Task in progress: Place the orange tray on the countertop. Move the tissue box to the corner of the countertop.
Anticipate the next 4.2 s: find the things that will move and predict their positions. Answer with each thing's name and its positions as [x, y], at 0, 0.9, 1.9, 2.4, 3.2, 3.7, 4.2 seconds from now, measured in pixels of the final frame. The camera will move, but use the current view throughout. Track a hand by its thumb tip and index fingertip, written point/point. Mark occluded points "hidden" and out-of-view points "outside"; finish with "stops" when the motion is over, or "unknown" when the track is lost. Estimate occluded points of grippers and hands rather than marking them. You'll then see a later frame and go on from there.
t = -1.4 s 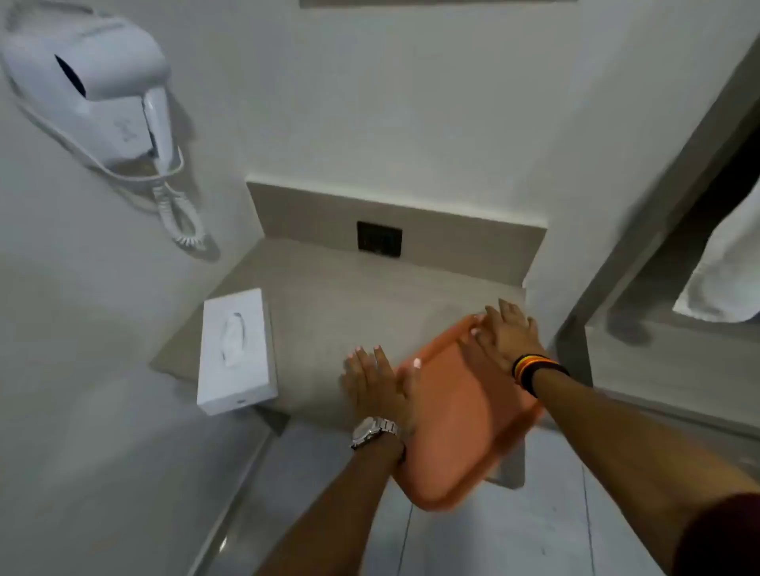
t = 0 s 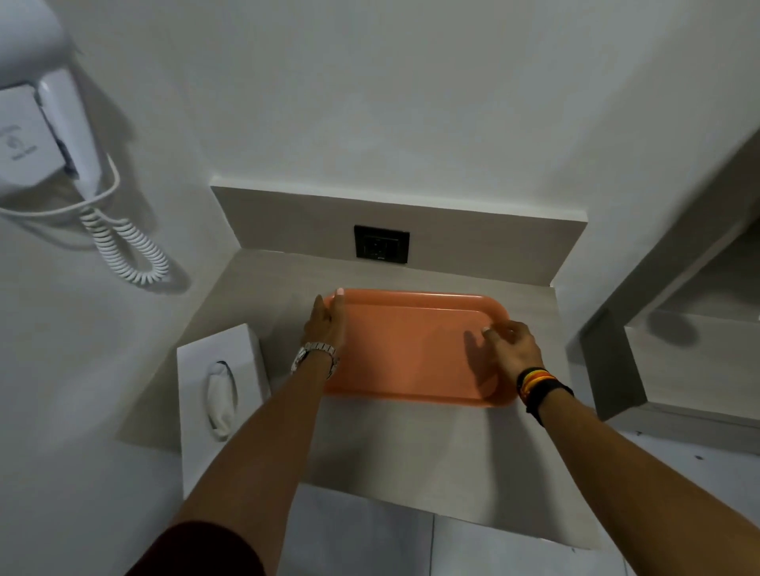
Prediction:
orange tray: [416, 347] [415, 317] stops
white tissue box: [221, 401] [221, 401] [221, 401] [227, 408] [239, 300] [229, 299] [228, 279]
left hand: [340, 289]/[320, 295] [372, 404]/[343, 366] [260, 400]/[218, 377] [180, 422]/[195, 429] [208, 292]/[206, 308] [245, 363]/[220, 337] [231, 331]/[199, 317]
right hand: [487, 327]/[504, 322] [439, 434]/[461, 395] [330, 390]/[343, 346] [238, 428]/[248, 402] [235, 305]/[250, 299] [276, 377]/[283, 348] [284, 388]/[287, 358]

